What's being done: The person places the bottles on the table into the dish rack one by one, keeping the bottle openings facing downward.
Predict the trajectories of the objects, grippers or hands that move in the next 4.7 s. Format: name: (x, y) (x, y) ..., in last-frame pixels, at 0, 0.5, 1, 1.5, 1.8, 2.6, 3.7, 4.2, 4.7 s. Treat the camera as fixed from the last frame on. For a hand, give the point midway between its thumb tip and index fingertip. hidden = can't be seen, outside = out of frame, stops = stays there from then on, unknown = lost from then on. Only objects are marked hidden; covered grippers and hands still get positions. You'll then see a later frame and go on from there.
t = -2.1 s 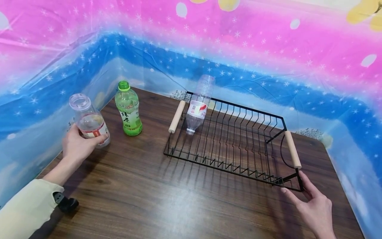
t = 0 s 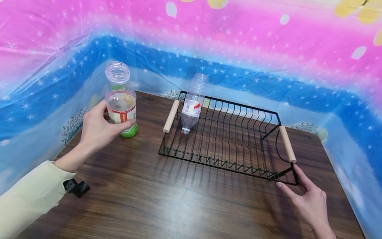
clear bottle with red and cream C100 label: (121, 102) (137, 97) (154, 97) (173, 99) (179, 101) (195, 108) (207, 115) (210, 118) (211, 120)
left hand: (127, 113) (140, 108) (155, 108) (172, 108) (177, 110) (189, 116) (199, 120) (201, 121) (203, 121)
right hand: (278, 170) (278, 169) (277, 169) (278, 168) (278, 166) (278, 148) (247, 121) (229, 113) (218, 114)

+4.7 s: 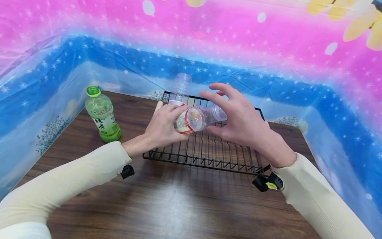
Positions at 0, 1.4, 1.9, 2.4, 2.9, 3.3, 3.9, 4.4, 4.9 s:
clear bottle with red and cream C100 label: (195, 119) (196, 121) (198, 119) (200, 116) (206, 111) (214, 107) (221, 106) (221, 114) (217, 118)
left hand: (186, 122) (188, 122) (182, 112) (159, 98) (158, 101) (162, 102) (180, 99) (186, 99) (189, 98)
right hand: (199, 113) (203, 123) (209, 120) (212, 119) (219, 117) (229, 117) (238, 123) (235, 131) (229, 136)

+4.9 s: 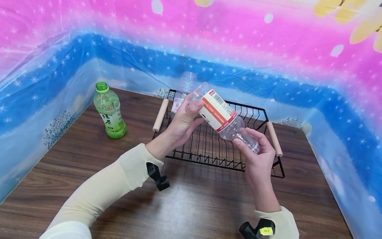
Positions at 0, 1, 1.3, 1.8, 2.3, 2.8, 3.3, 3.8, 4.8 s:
clear bottle with red and cream C100 label: (223, 116) (218, 116) (216, 110) (212, 103) (209, 97) (206, 96) (205, 98) (204, 103) (203, 107)
left hand: (196, 96) (201, 95) (201, 88) (200, 80) (198, 74) (198, 73) (202, 77) (205, 83) (207, 89)
right hand: (234, 134) (227, 138) (234, 137) (259, 145) (277, 154) (277, 161) (271, 163) (268, 164) (267, 164)

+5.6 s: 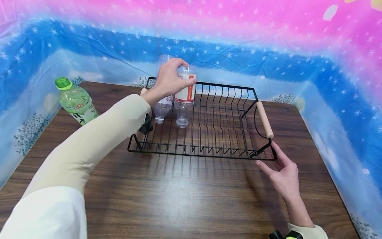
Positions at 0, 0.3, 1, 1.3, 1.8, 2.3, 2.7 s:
left hand: (189, 75) (190, 76) (193, 76) (192, 76) (194, 75) (191, 69) (175, 62)

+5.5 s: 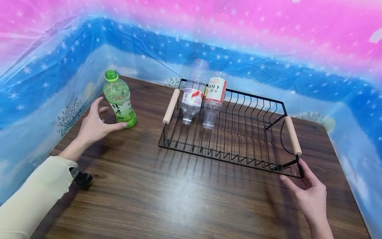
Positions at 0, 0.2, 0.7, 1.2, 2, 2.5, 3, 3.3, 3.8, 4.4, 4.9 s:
green tea bottle: (120, 101) (120, 101) (120, 101) (120, 102) (120, 98) (117, 87) (121, 71) (125, 60) (138, 57) (167, 64) (192, 72)
left hand: (114, 109) (118, 112) (124, 114) (125, 114) (127, 111) (125, 104) (129, 94) (135, 88) (145, 87) (169, 92) (189, 99)

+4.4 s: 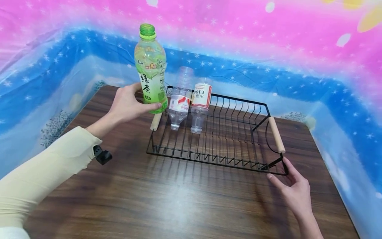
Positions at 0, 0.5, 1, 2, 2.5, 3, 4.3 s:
green tea bottle: (152, 72) (176, 78) (198, 87) (218, 98) (222, 103) (222, 106) (220, 109)
left hand: (155, 99) (175, 104) (191, 112) (205, 123) (209, 125) stops
right hand: (269, 162) (269, 161) (266, 145) (250, 109) (232, 90) (220, 92) (217, 103)

